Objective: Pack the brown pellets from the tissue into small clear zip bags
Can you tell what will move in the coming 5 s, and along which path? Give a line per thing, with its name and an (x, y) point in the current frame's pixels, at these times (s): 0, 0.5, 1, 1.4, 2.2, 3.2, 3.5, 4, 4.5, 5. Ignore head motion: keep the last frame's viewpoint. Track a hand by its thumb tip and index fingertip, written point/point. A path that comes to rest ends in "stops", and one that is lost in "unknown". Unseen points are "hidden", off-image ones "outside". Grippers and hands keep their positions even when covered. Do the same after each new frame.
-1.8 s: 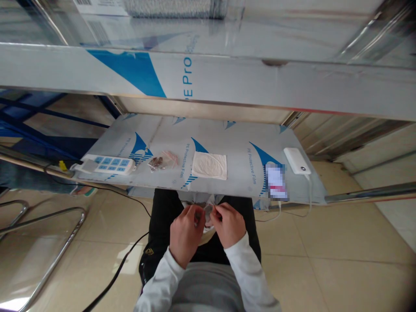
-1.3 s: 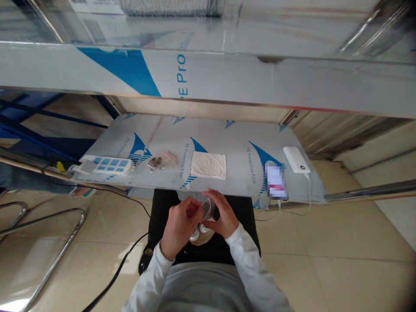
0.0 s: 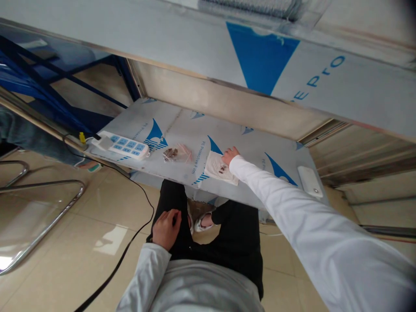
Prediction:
small clear zip bag: (224, 161) (226, 161) (257, 170) (262, 174) stops
small clear zip bag: hidden hidden hidden (180, 154) (212, 183) (224, 222) (221, 222) (219, 223) (219, 229) (225, 229)
left hand: (179, 213)/(178, 214) (179, 213)/(178, 214) (182, 199)/(182, 200) (184, 156)/(179, 151) (210, 187)/(211, 178) (229, 228)/(228, 228) (224, 229)/(224, 231) (221, 229)/(220, 229) (214, 231)/(213, 232) (220, 225)/(221, 224)
right hand: (223, 163)/(223, 162) (230, 165)/(226, 158) (248, 171)/(261, 165) (255, 200)/(265, 194) (227, 207)/(227, 197) (227, 231)/(225, 236) (223, 231)/(221, 236) (223, 233)/(219, 235) (230, 235)/(229, 240) (220, 242)/(221, 214)

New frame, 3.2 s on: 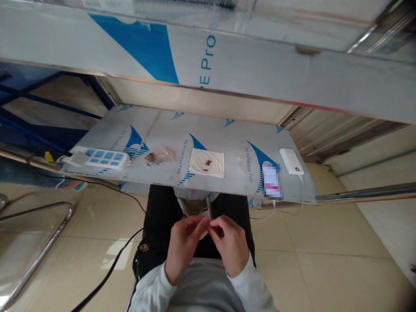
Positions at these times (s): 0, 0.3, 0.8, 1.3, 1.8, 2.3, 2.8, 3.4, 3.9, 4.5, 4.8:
small clear zip bag: (205, 217) (204, 217) (203, 217) (203, 223) (206, 222) (212, 189) (209, 159) (204, 157) (232, 152) (237, 163) (237, 163)
left hand: (210, 221)/(212, 221) (205, 223)/(209, 225) (204, 224)/(205, 224) (199, 227)/(198, 228) (200, 220)/(202, 219) (179, 207)/(180, 205) (168, 216)/(171, 213) (169, 215)/(171, 213) (169, 215)/(171, 212) (170, 215)/(172, 212) (170, 209)/(173, 205)
right hand: (210, 224)/(209, 229) (206, 225)/(206, 230) (209, 227)/(205, 229) (215, 228)/(214, 232) (202, 237)/(201, 209) (209, 196)/(210, 183) (214, 164)/(212, 157) (208, 155)/(208, 157) (231, 156)/(235, 147) (231, 167)/(241, 158) (235, 165)/(237, 158)

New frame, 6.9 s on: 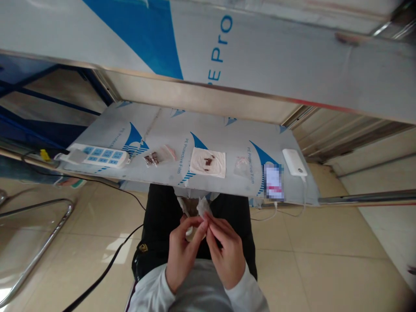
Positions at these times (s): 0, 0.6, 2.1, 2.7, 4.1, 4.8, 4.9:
small clear zip bag: (204, 209) (194, 215) (194, 222) (207, 201) (209, 157) (241, 162) (248, 164)
small clear zip bag: hidden hidden hidden hidden (185, 171) (205, 167) (214, 161)
left hand: (205, 227)/(207, 222) (197, 225)/(202, 225) (199, 225)/(198, 230) (198, 197)/(197, 202) (185, 172)/(189, 169) (209, 164)/(205, 166) (215, 160)/(211, 163)
right hand: (209, 230)/(201, 215) (203, 233)/(199, 223) (200, 231)/(197, 231) (217, 201)/(216, 203) (213, 158)/(210, 156) (230, 155)/(230, 153) (216, 158)/(214, 160)

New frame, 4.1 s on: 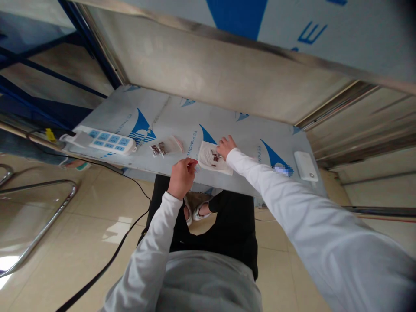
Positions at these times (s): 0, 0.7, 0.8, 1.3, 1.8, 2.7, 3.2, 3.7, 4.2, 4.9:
small clear zip bag: (218, 152) (254, 161) (262, 163) (262, 163) (262, 163) hidden hidden hidden hidden hidden
small clear zip bag: (196, 165) (219, 163) (229, 158) (230, 165) (234, 162) (221, 152) (238, 146) (263, 164) stops
small clear zip bag: hidden hidden hidden hidden hidden (176, 145) (177, 143) (196, 138) (218, 158) (220, 165)
left hand: (194, 165)/(198, 163) (220, 160)/(215, 161) (227, 156)/(222, 159) (227, 161)/(220, 167) (224, 153)/(224, 155) (181, 144)/(176, 145) (178, 147)/(175, 147) (196, 136)/(194, 139) (223, 151)/(219, 154) (225, 160)/(221, 163)
right hand: (222, 153)/(218, 151) (244, 152)/(242, 150) (229, 154)/(225, 156) (226, 162)/(225, 165) (223, 170)/(230, 143) (219, 150)/(218, 151) (237, 151)/(241, 143) (227, 146)/(222, 147) (220, 158)/(217, 152) (221, 160)/(216, 162)

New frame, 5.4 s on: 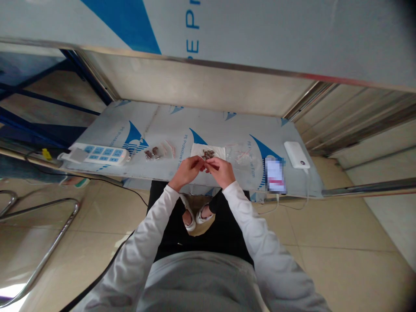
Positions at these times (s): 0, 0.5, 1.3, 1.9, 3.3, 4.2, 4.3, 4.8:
small clear zip bag: (205, 165) (209, 162) (210, 155) (209, 151) (237, 152) (241, 154) stops
small clear zip bag: hidden hidden hidden hidden (177, 150) (208, 169) stops
left hand: (204, 162)/(206, 169) (204, 163)/(202, 169) (184, 150)/(183, 157) unknown
right hand: (204, 164)/(204, 164) (214, 165)/(214, 157) (210, 161)/(210, 151) (210, 150)/(208, 153) (227, 155)/(236, 144) (207, 165)/(205, 166) (206, 167)/(205, 167) (212, 170)/(211, 172)

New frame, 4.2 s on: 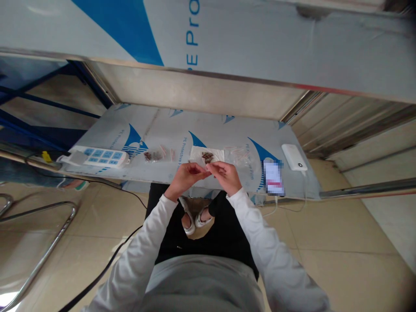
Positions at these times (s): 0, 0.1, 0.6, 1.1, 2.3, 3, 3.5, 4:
small clear zip bag: (207, 171) (206, 172) (207, 174) (205, 172) (206, 155) (222, 152) (235, 154) (229, 155)
left hand: (210, 174)/(206, 174) (210, 174)/(205, 176) (204, 173)/(202, 177) (199, 171)/(199, 176) (163, 154)/(160, 154) (173, 152)/(162, 153) (166, 153)/(161, 152) (149, 145)/(154, 148)
right hand: (206, 167)/(204, 168) (205, 169)/(204, 169) (211, 172)/(210, 174) (202, 185)/(203, 161) (209, 151)/(207, 153) (222, 153)/(222, 146) (230, 157)/(246, 141) (223, 156)/(232, 145)

